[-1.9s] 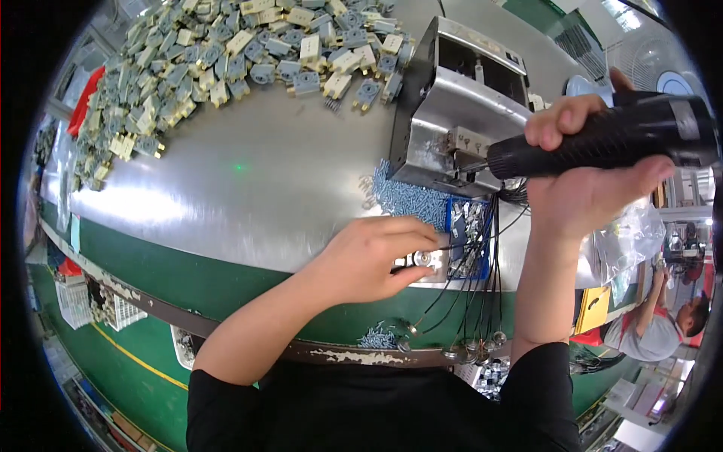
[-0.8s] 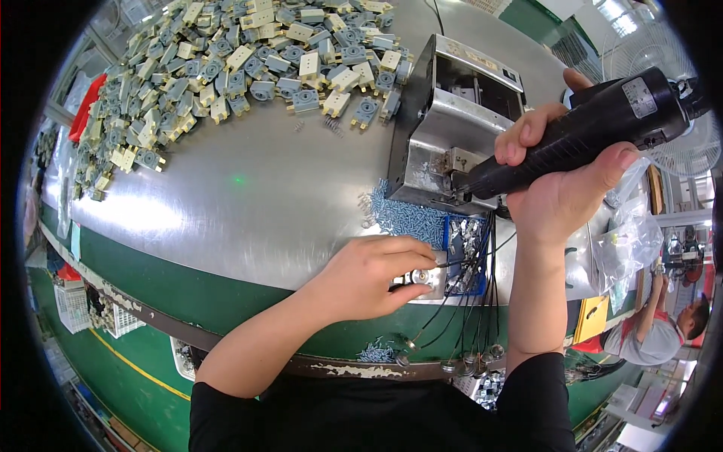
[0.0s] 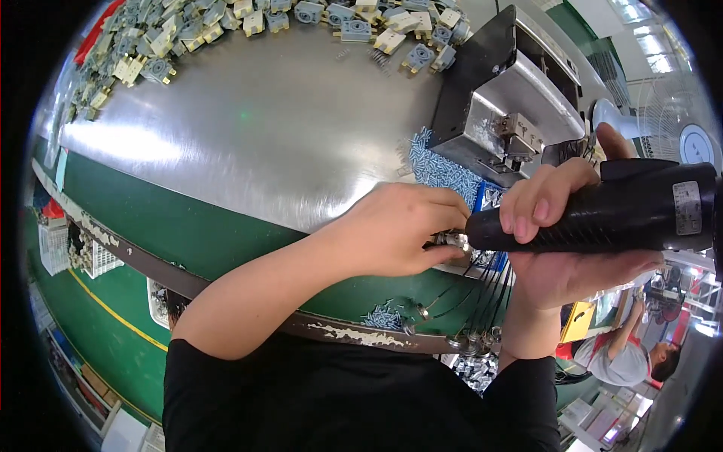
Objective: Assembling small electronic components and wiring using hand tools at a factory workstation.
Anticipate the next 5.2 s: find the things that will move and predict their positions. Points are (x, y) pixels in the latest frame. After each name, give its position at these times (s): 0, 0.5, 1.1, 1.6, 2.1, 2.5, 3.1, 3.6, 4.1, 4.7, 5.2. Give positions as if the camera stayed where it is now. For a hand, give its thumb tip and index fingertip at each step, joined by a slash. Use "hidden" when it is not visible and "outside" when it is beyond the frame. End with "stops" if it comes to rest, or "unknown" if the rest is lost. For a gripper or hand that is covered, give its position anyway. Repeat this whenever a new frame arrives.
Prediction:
black electric screwdriver: (599, 212) (593, 236) (587, 265) (623, 188) (597, 139) stops
thermostat switch with black lead: (448, 240) (448, 240) (443, 239) (448, 240) (440, 258) (444, 251) (453, 250) (453, 327) (648, 435) (606, 419) outside
left hand: (454, 255)/(459, 231) (455, 258)/(455, 231) (450, 254)/(459, 228) (448, 256)/(467, 233) (443, 270)/(452, 253) (445, 263)/(454, 244) (452, 261)/(467, 239) (454, 352)/(464, 281) (454, 320)/(459, 295) (515, 285)/(510, 273) (532, 260)/(519, 241)
right hand: (670, 282)/(595, 105) (648, 321)/(593, 135) (629, 334)/(584, 155) (678, 248)/(616, 112) (561, 222)/(565, 181) (507, 263)/(512, 239) (461, 269)/(477, 245) (451, 322)/(476, 299) (634, 447)/(659, 415) (593, 430)/(616, 394) (498, 443)/(516, 436)

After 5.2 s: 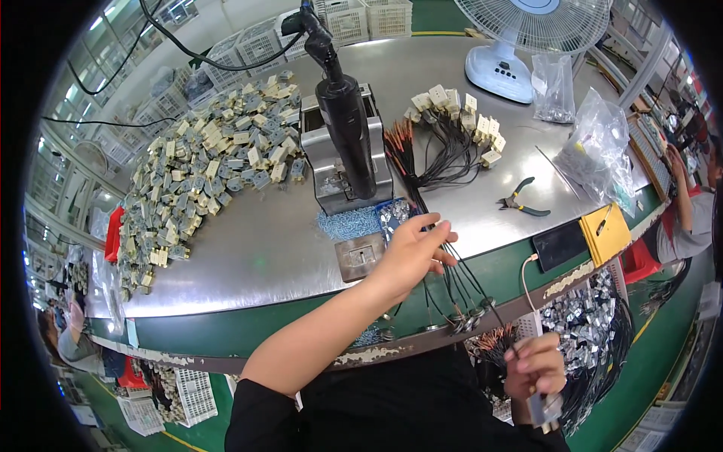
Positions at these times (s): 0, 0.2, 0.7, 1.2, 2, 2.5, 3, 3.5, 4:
thermostat switch with black lead: (544, 409) (489, 432) (479, 290) (490, 275) (378, 340) (375, 330) (271, 338) (331, 361) (329, 362)
left hand: (445, 226)/(442, 221) (470, 227)/(462, 213) (473, 237)/(471, 221) (483, 329)/(488, 313) (354, 379)/(357, 357) (349, 368)/(360, 332) (295, 309)/(356, 326) (412, 281)/(404, 239) (422, 274)/(405, 219)
right hand: (528, 402)/(537, 384) (507, 380)/(523, 346) (456, 209)/(440, 224) (472, 156)/(467, 171) (427, 215)/(436, 219) (431, 224)/(441, 229) (431, 221)/(441, 229) (425, 222)/(435, 230) (421, 215)/(432, 219)

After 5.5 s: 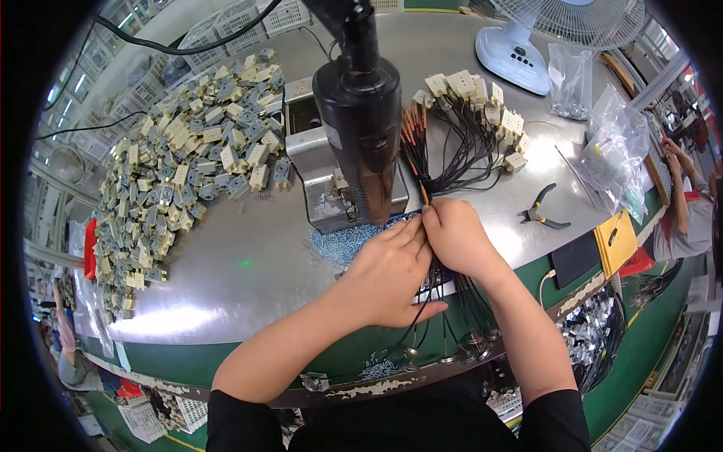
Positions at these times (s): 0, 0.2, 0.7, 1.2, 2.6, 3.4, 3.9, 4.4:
thermostat switch with black lead: (315, 382) (316, 380) (345, 374) (419, 404) outside hidden hidden hidden
left hand: (443, 303)/(426, 235) (442, 301)/(428, 235) (433, 314)/(438, 271) (434, 404)/(438, 397) outside (277, 417)/(280, 411) (273, 426)/(273, 425) (234, 411)/(224, 411)
right hand: (427, 208)/(431, 221) (428, 207)/(432, 220) (483, 192)/(484, 217) (570, 129)/(558, 154) outside (229, 393)/(223, 371) (296, 393)/(269, 377) (456, 333)/(444, 299)

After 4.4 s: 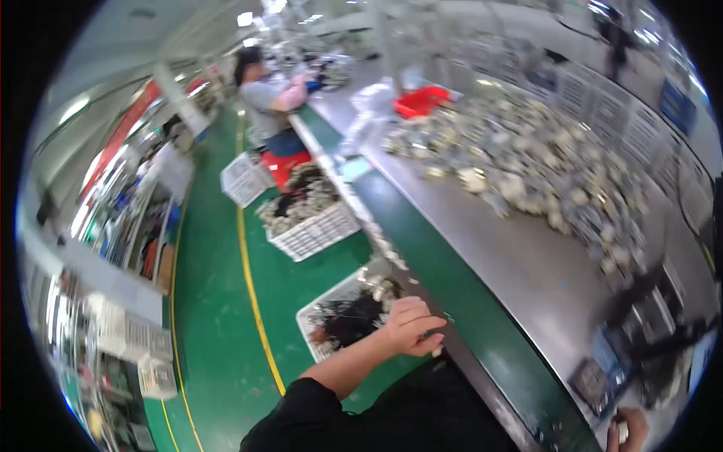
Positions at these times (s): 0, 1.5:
left hand: (441, 331)/(441, 324) (548, 427)/(557, 415)
right hand: (613, 426)/(622, 409) (636, 390)/(640, 387)

